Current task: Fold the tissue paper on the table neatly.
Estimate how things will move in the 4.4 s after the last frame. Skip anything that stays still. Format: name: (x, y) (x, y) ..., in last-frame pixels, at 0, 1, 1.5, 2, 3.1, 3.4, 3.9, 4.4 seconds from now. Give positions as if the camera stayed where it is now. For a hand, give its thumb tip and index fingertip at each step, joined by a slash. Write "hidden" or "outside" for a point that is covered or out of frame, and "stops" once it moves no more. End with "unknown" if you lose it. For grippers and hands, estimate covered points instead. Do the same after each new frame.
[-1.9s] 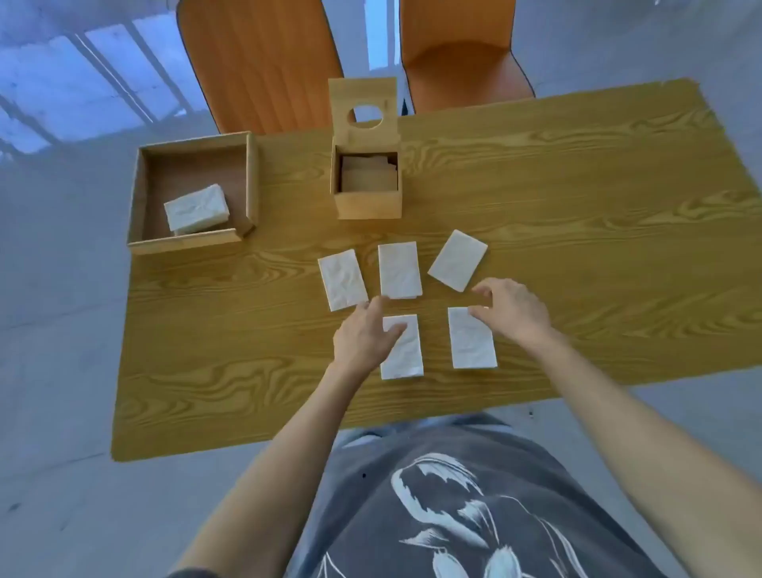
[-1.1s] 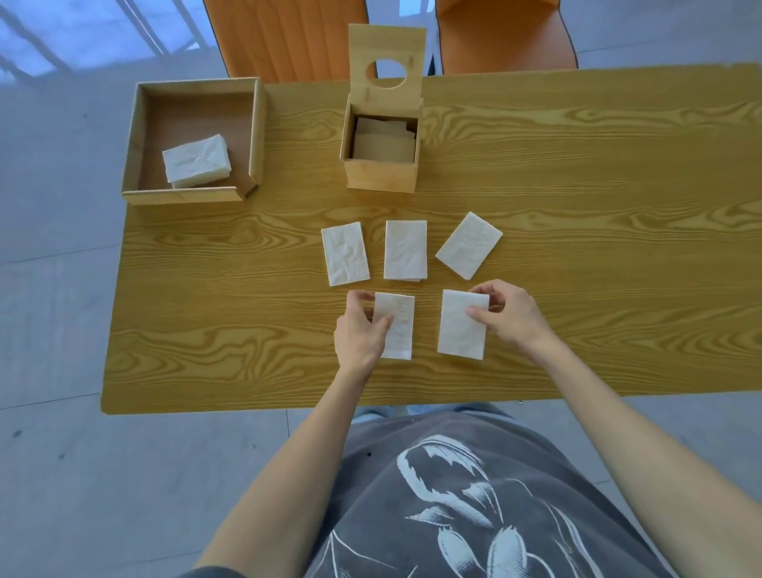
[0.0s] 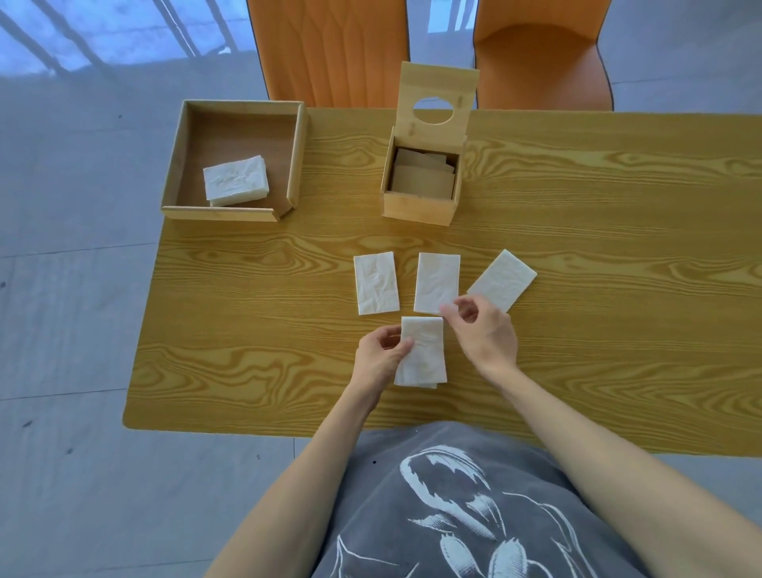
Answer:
white folded tissue (base of the gathered stack): (419, 358) (421, 358) (419, 359) (417, 359) (393, 358) (392, 360) (385, 368) (370, 360)
white folded tissue: (504, 280) (510, 293) (454, 328) (418, 351) (394, 352) (394, 353) (385, 364) hidden
white folded tissue: (437, 282) (437, 282) (437, 282) (437, 282) (434, 283) (434, 287) (403, 330) (374, 351)
left hand: (413, 338)/(409, 331) (398, 334)/(409, 334) (399, 334)/(409, 335) (399, 329)/(409, 335) (380, 340)/(377, 333) (374, 338)/(375, 334) (369, 338)/(374, 334) (363, 343)/(361, 334)
right hand: (444, 303)/(456, 304) (521, 284)/(528, 282) (456, 315)/(467, 289) (417, 338)/(431, 314) (435, 282)/(459, 284) (446, 286)/(455, 280) (413, 331)/(421, 322) (381, 347)/(396, 345)

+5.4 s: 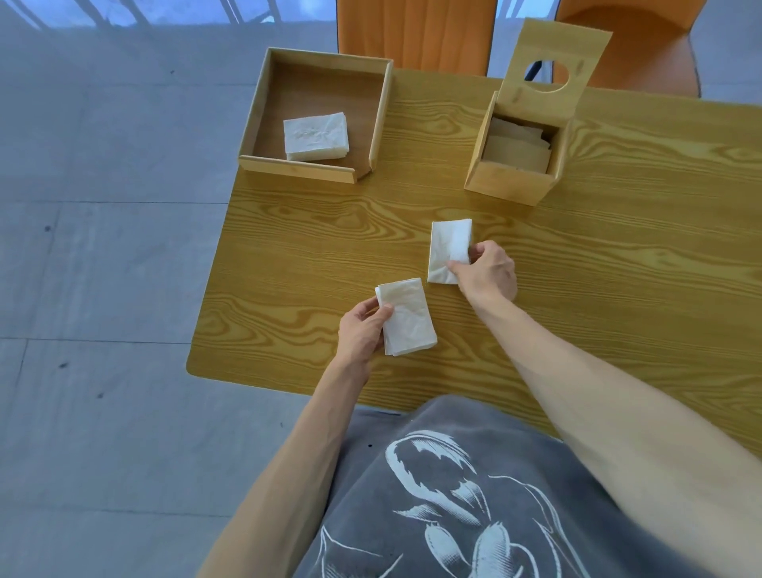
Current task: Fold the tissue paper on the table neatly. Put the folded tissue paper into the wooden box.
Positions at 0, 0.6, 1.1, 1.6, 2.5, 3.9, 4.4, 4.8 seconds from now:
white folded tissue (base of the gathered stack): (406, 321) (406, 323) (407, 318) (430, 300) (466, 304) (539, 117) (527, 143) (525, 140)
white folded tissue: (449, 250) (436, 287) (407, 312) hidden hidden hidden hidden hidden
left hand: (391, 308)/(383, 299) (387, 302)/(386, 295) (387, 298)/(393, 300) (422, 304)/(422, 285) (438, 317)/(449, 295) (517, 90)/(508, 94) (505, 109)/(490, 116) (497, 132)/(487, 102)
right hand: (454, 259)/(472, 252) (448, 296)/(454, 283) (416, 318)/(428, 304) (437, 316)/(443, 294) (475, 318)/(478, 290) (559, 118)/(563, 102) (551, 117)/(549, 121) (557, 138)/(558, 127)

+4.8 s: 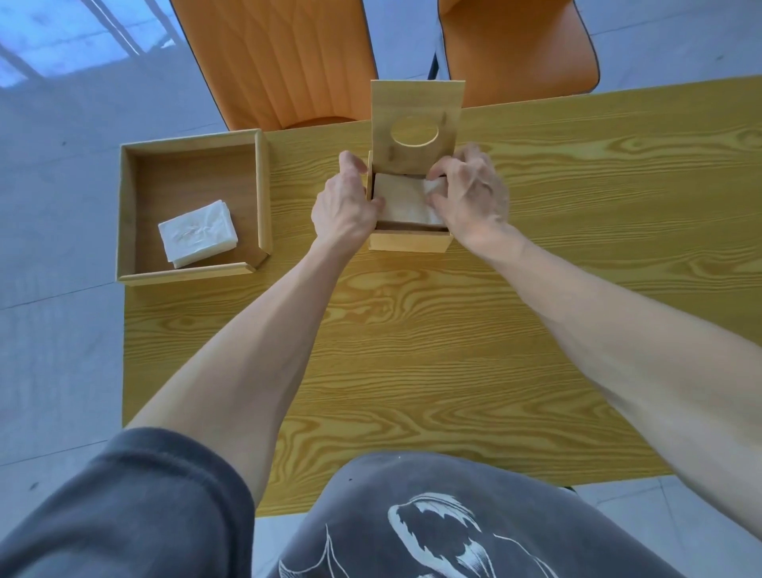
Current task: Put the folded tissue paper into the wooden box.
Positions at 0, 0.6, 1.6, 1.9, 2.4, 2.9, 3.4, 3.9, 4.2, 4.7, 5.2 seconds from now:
thick stack of white tissues: (198, 234) (198, 234) (191, 234) (195, 235) (186, 237) (191, 233) (195, 238) (296, 242) (373, 230) (407, 191) (408, 194)
left hand: (377, 198)/(358, 168) (319, 185)/(316, 189) (158, 228)/(138, 227) (175, 241)/(159, 239) (172, 246)/(168, 233) (181, 245)/(181, 228) (184, 243)/(184, 230) (279, 233)/(268, 217) (346, 215)/(340, 207) (379, 172)/(368, 169) (382, 185)/(360, 167)
right hand: (439, 191)/(439, 177) (371, 170)/(372, 168) (216, 223)/(227, 216) (220, 230)/(227, 216) (209, 235)/(194, 204) (220, 225)/(208, 211) (229, 230)/(222, 219) (329, 238)/(335, 210) (401, 225)/(413, 209) (441, 176)/(452, 169) (441, 178)/(453, 167)

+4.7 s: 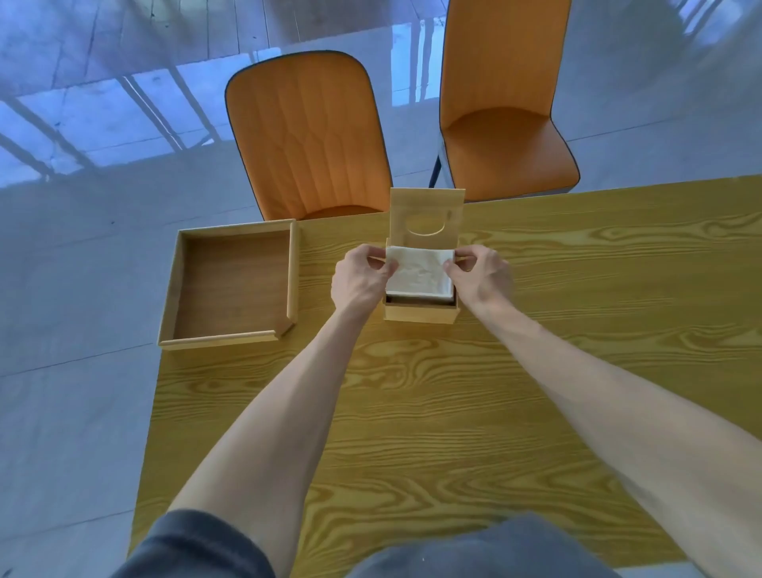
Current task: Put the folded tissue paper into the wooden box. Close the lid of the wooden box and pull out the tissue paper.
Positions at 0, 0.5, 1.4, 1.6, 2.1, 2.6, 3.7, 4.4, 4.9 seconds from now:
wooden box lid with oval hole: (426, 220) (426, 220) (424, 223) (424, 230) (425, 243) (423, 267) (421, 275) stops
left hand: (396, 256)/(386, 253) (397, 266)/(379, 251) (393, 263)/(392, 216) (396, 257)/(393, 227) (388, 234)/(384, 242) (391, 279)/(381, 271) (394, 295)/(381, 276) (410, 288)/(378, 267) (410, 289)/(380, 269)
right hand: (448, 260)/(456, 254) (448, 261)/(458, 252) (460, 268)/(464, 214) (462, 265)/(462, 224) (466, 225)/(467, 235) (454, 280)/(460, 263) (450, 287)/(462, 267) (413, 272)/(415, 263) (418, 269)/(425, 264)

